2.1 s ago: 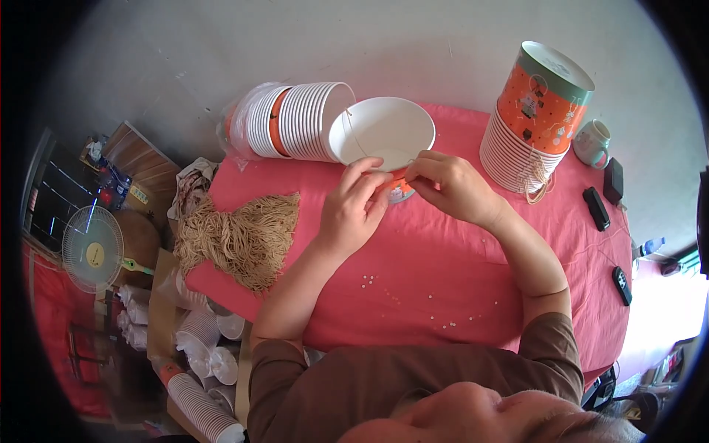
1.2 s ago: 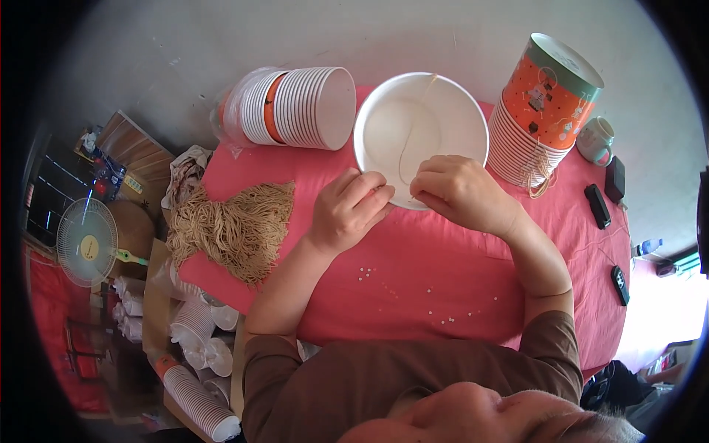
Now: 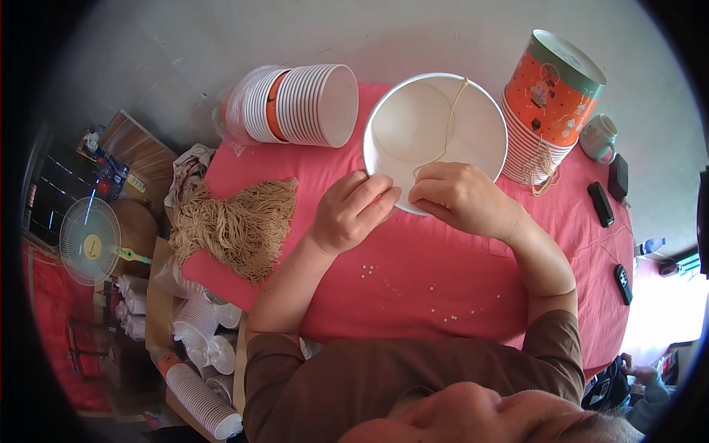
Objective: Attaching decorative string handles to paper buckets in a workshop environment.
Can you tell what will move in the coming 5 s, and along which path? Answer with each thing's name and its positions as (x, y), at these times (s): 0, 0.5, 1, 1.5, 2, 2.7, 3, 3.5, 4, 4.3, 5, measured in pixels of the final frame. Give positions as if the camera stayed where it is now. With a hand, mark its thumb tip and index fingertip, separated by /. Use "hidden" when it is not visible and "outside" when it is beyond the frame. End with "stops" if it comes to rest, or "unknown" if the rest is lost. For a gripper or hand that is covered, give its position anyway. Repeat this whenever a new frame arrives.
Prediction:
orange paper bucket: (435, 140) (434, 141) (435, 142) (434, 142) (424, 140) (430, 135) (423, 138) (407, 153) (401, 159) stops
tan twine string: (448, 133) (445, 134) (447, 136) (445, 133) (423, 136) (436, 128) (427, 129) (409, 147) (400, 146) (403, 148) (404, 159)
left hand: (389, 200)/(396, 191) (391, 200)/(396, 188) (390, 203)/(399, 191) (389, 204)/(399, 191) (394, 197)/(395, 181) (402, 192)/(397, 179) (381, 176)/(375, 171) (331, 150)/(333, 148) (352, 155)/(352, 144) (371, 171)/(362, 154) (386, 186)/(388, 181)
right hand: (421, 205)/(422, 199) (419, 203)/(413, 197) (426, 209)/(413, 200) (424, 206)/(420, 203) (420, 200)/(409, 191) (415, 190)/(404, 171) (411, 192)/(406, 174) (408, 214)/(426, 203) (405, 205)/(424, 195) (403, 182)/(401, 172) (404, 173)/(402, 167)

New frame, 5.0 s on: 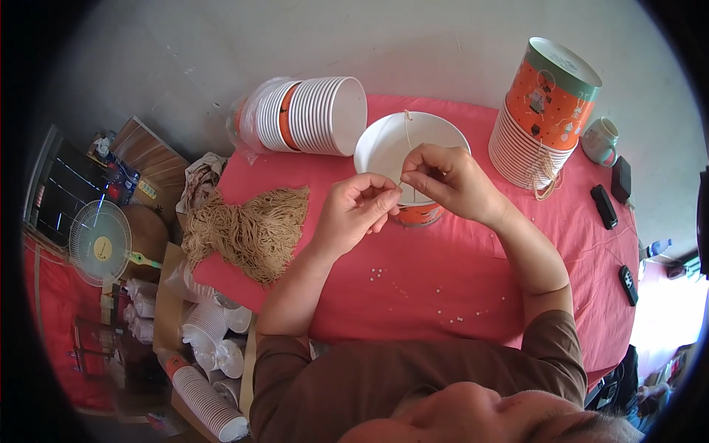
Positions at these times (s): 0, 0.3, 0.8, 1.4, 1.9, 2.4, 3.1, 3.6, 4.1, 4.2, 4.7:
tan twine string: (409, 166) (415, 188) (407, 168) (384, 180) (399, 173) (395, 182) (397, 183) (408, 153) (408, 153) (408, 151) (412, 147)
left hand: (392, 192)/(395, 187) (375, 180)/(374, 180) (389, 198)/(390, 190) (372, 180)/(379, 183) (379, 189)/(384, 188) (382, 189)/(387, 188) (389, 198)/(389, 193) (386, 197)/(384, 192) (388, 193)/(386, 187) (388, 194)/(385, 189) (377, 189)/(381, 187)
right hand: (409, 179)/(407, 174) (427, 189)/(418, 177) (410, 178)/(400, 173) (400, 193)/(398, 182) (414, 177)/(415, 169) (402, 191)/(403, 185) (400, 194)/(402, 186) (401, 191)/(400, 189) (400, 186)/(403, 195) (400, 186)/(405, 193) (394, 194)/(391, 188)

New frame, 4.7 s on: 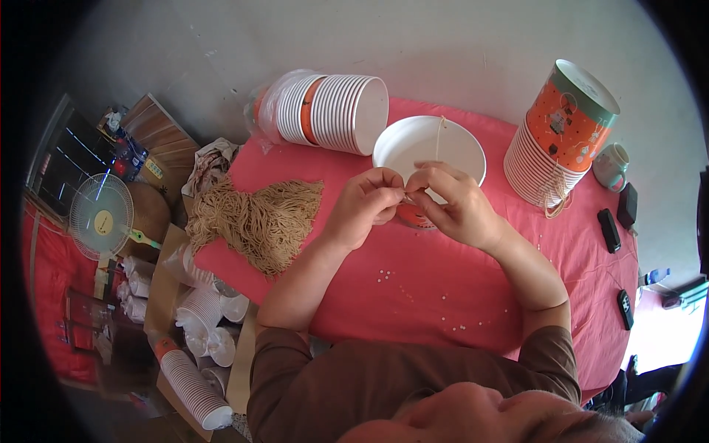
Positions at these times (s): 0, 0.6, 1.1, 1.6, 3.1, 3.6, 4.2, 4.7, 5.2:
orange paper bucket: (427, 166) (427, 166) (427, 166) (427, 166) (427, 166) (428, 176) (413, 206) (399, 208) (386, 216)
tan twine string: (436, 153) (427, 176) (413, 185) (413, 186) (435, 168) (433, 172) (415, 176) (399, 187) (375, 213)
left hand: (398, 190)/(401, 189) (396, 184)/(402, 186) (398, 187)/(399, 182) (394, 190)/(392, 186) (394, 202)/(390, 196) (389, 206)/(388, 189) (372, 192)/(365, 181) (360, 183)/(362, 170) (341, 179)/(347, 177)
right hand: (415, 197)/(413, 191) (417, 197)/(417, 186) (424, 191)/(428, 184) (432, 187)/(433, 181) (473, 150)/(476, 143) (468, 155)/(475, 151) (458, 198)/(453, 187) (441, 272)/(415, 232) (403, 271)/(389, 250)

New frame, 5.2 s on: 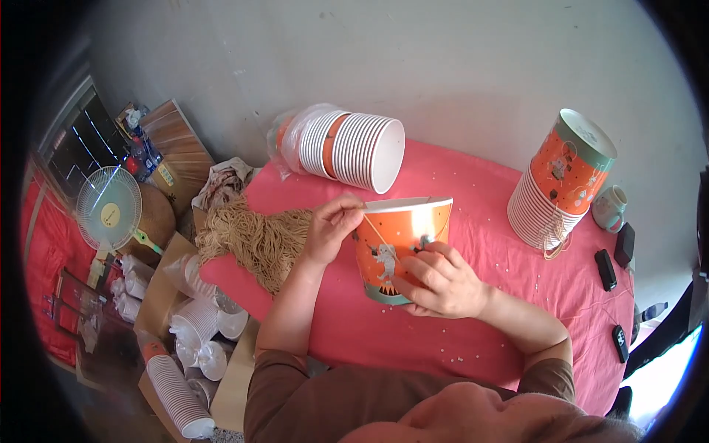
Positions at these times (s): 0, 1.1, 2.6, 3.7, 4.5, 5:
orange paper bucket: (401, 247) (397, 205) stops
left hand: (359, 211)/(364, 210) (377, 219)/(378, 218) (357, 210)/(361, 206) (365, 222)/(362, 221) (342, 194)/(346, 179) (336, 202)/(349, 192)
right hand: (408, 302)/(398, 281) (410, 285)/(400, 275) (408, 286)/(398, 277) (409, 287)/(400, 277) (409, 285)/(400, 278) (409, 276)/(397, 269)

